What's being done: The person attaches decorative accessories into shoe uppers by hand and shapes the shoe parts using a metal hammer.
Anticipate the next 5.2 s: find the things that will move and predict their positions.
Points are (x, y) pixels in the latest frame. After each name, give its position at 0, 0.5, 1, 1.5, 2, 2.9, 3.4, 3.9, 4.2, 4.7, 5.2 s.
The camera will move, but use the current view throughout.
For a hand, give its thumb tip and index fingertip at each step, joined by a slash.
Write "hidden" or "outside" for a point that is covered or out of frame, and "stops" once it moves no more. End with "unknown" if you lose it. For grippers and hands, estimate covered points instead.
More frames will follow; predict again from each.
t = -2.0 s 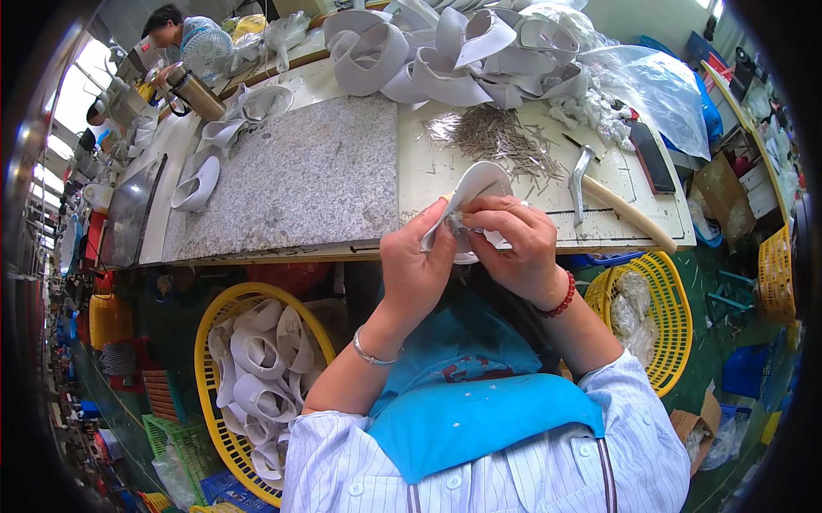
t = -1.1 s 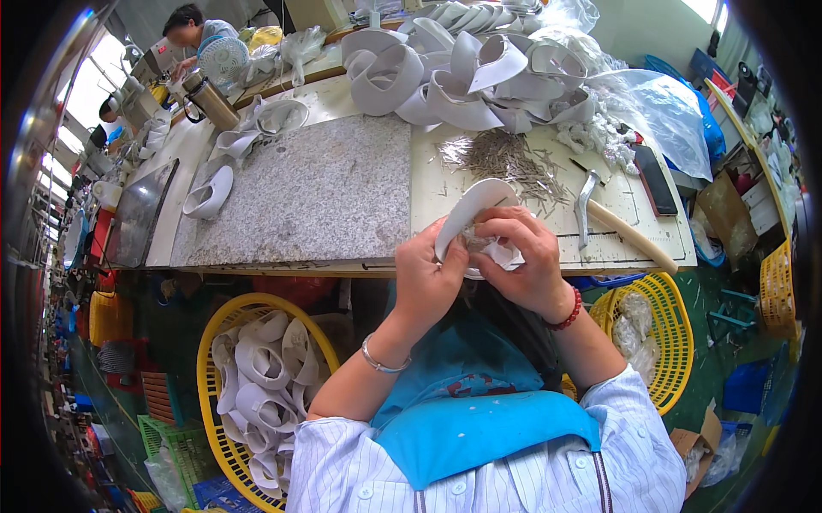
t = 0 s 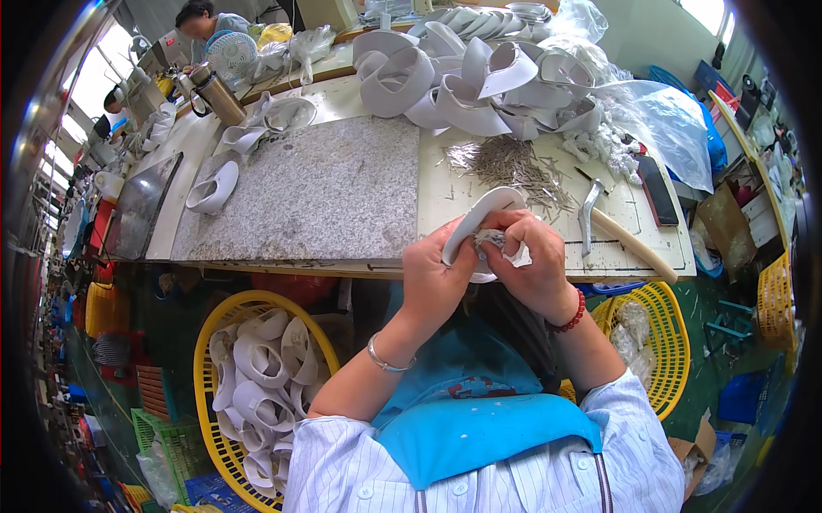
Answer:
white shoe upper: (483, 221) (478, 221) (478, 217) (474, 214) (477, 215) (484, 232) (482, 225) (390, 208) stops
metal hammer with wooden handle: (613, 228) (613, 228) (613, 228) (613, 228) (613, 228) (613, 228) (613, 228) (614, 231) (575, 219) (455, 214) (445, 198)
left hand: (475, 236)/(479, 226) (472, 235)/(473, 219) (473, 236)/(473, 239) (473, 229)/(469, 231) (474, 232)/(473, 231) (475, 243)/(484, 218) (460, 229)/(468, 205) (392, 250)/(399, 222) (390, 259)/(385, 228) (387, 256)/(378, 229) (388, 255)/(383, 224)
right hand: (485, 247)/(509, 247) (484, 244)/(504, 237) (484, 241)/(507, 233) (483, 236)/(501, 221) (487, 238)/(508, 227) (490, 240)/(502, 224) (532, 233)/(558, 203) (604, 230)/(604, 211) (567, 202)/(554, 206) (434, 204)/(443, 209) (431, 199)/(434, 192)

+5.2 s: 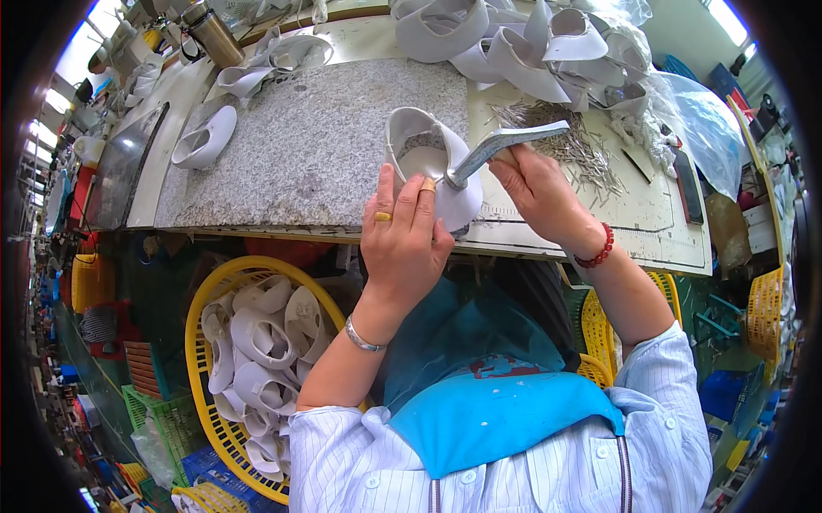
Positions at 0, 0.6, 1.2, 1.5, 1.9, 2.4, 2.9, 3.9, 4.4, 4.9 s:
white shoe upper: (434, 164) (432, 164) (431, 164) (429, 164) (431, 161) (432, 162) (425, 159) (274, 83) (256, 98) (256, 98)
metal hammer with wooden handle: (519, 167) (506, 157) (499, 159) (505, 154) (506, 168) (511, 165) (496, 161) (645, 209) (670, 244) (667, 237)
left hand: (429, 222)/(426, 185) (430, 224)/(425, 187) (433, 222)/(427, 186) (434, 224)/(426, 186) (434, 221)/(427, 184) (433, 221)/(434, 181) (433, 210)/(416, 168) (295, 105)/(280, 82) (444, 63)/(435, 28) (463, 32)/(445, 34)
right hand: (493, 163)/(492, 154) (488, 167)/(486, 160) (478, 182)/(474, 169) (484, 170)/(483, 157) (484, 189)/(479, 175) (489, 182)/(493, 176) (477, 175)/(470, 168) (624, 211)/(626, 197) (653, 233)/(658, 216) (648, 231)/(654, 214)

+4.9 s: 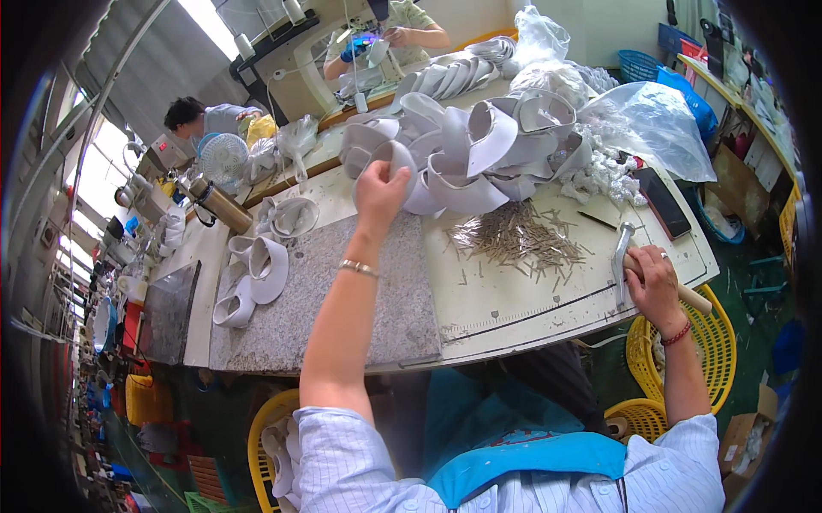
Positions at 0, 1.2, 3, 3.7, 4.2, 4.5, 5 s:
white shoe upper: (394, 173) (366, 293) (368, 305) stops
white lace trim piece: hidden hidden (573, 203) (477, 266) (483, 305) (486, 307) (486, 313)
left hand: (405, 170)/(395, 175) (319, 304)/(355, 291) (562, 208)/(564, 201) (492, 275)/(496, 260) (479, 305)/(495, 291) (476, 310)/(485, 298) (471, 315)/(486, 304)
right hand: (633, 274)/(633, 254) (485, 200)/(479, 181) (532, 256)/(527, 250) (524, 287)/(514, 281) (511, 314)/(503, 303) (510, 316)/(502, 307) (512, 319)/(501, 314)

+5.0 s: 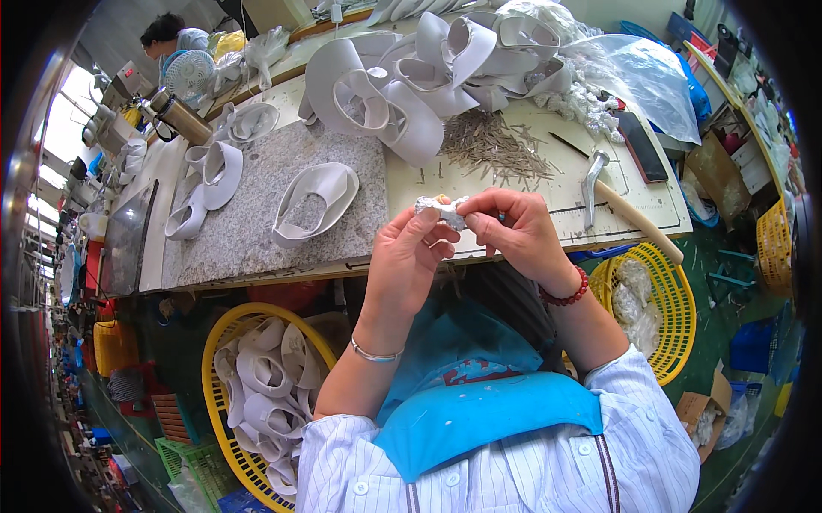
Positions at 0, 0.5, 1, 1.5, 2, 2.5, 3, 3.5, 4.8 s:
white shoe upper: (316, 201) (316, 201) (316, 201) (316, 201) (316, 201) (316, 201) (330, 211) (400, 205) (426, 226)
white lace trim piece: (441, 210) (447, 214) (453, 217) (458, 223) (460, 225) (435, 209) (441, 242) (402, 275) (447, 250)
left hand: (425, 210)/(442, 202) (439, 218)/(450, 214) (442, 215)/(460, 217) (462, 227)/(461, 212) (462, 228)/(460, 212) (433, 210)/(446, 208) (315, 197)/(306, 180) (356, 211)/(379, 203) (421, 251)/(422, 222)
right hand: (469, 219)/(457, 214) (473, 223)/(464, 214) (472, 221)/(470, 212) (479, 218)/(470, 207) (475, 232)/(468, 211) (450, 217)/(446, 204) (451, 237)/(446, 230) (414, 266)/(410, 255) (451, 251)/(440, 220)

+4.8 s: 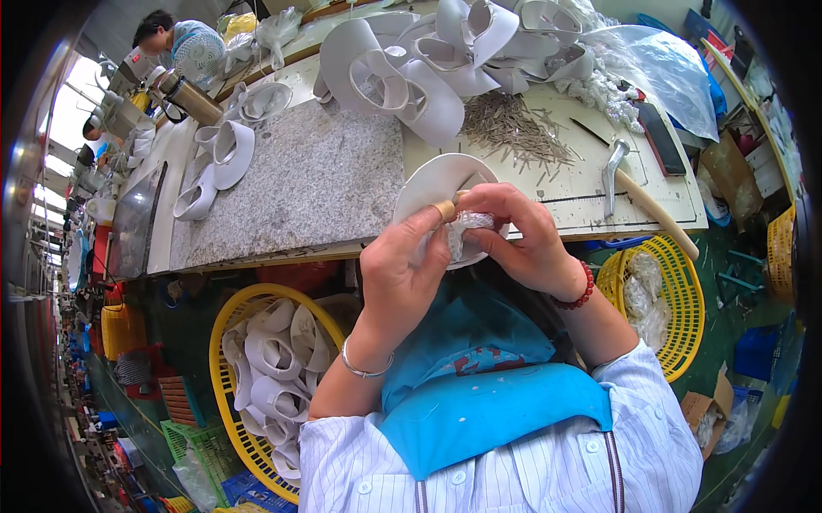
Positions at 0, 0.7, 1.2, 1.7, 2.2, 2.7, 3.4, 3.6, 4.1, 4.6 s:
white shoe upper: (447, 205) (459, 219) (466, 217) (469, 208) (463, 207) (480, 208) (467, 203) (476, 210) (478, 221) (478, 222)
white lace trim piece: (467, 231) (467, 246) (474, 245) (489, 228) (479, 230) (493, 232) (468, 230) (478, 234) (485, 240) (486, 240)
left hand: (441, 231)/(442, 202) (451, 245)/(450, 232) (459, 241)/(456, 228) (460, 237)/(459, 214) (449, 233)/(453, 218) (463, 252)/(460, 207) (450, 221)/(458, 204) (468, 219)/(472, 206) (474, 228)/(472, 211) (476, 230)/(470, 223)
right hand: (472, 232)/(462, 200) (479, 227)/(467, 235) (474, 238)/(480, 213) (467, 233)/(479, 216) (471, 227)/(480, 219) (469, 222)/(489, 218) (499, 226)/(477, 207) (499, 227)/(484, 215) (503, 232)/(487, 221) (502, 234)/(490, 228)

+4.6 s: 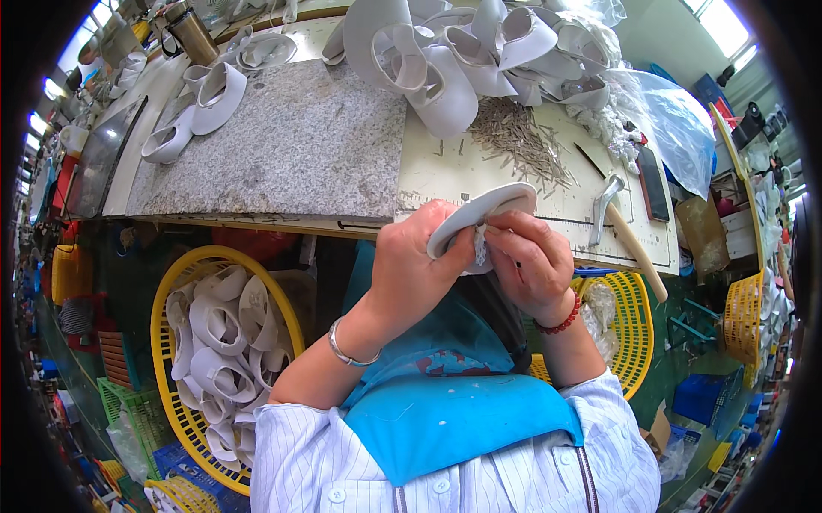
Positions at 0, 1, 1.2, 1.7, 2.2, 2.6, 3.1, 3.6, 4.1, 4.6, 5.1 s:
white shoe upper: (479, 223) (483, 220) (485, 223) (487, 224) (485, 225) (489, 233) (454, 171) (330, 162) (333, 157) stops
metal hammer with wooden handle: (622, 226) (622, 226) (622, 226) (622, 226) (622, 226) (622, 226) (622, 226) (618, 236) (509, 190) (410, 169) (374, 148)
left hand: (473, 231)/(467, 223) (465, 234)/(472, 204) (468, 238)/(478, 204) (470, 241)/(475, 207) (473, 249)/(481, 214) (472, 235)/(483, 209) (432, 202)/(437, 168) (341, 207)/(334, 175) (341, 192)/(333, 173) (332, 193)/(323, 178) (333, 194)/(331, 175)
right hand: (495, 240)/(490, 232) (492, 234)/(492, 231) (494, 236)/(494, 229) (498, 238)/(499, 235) (496, 232)/(501, 220) (497, 229)/(500, 202) (531, 194)/(552, 148) (611, 213)/(612, 190) (503, 168)/(478, 154) (384, 135)/(383, 153) (352, 171)/(360, 166)

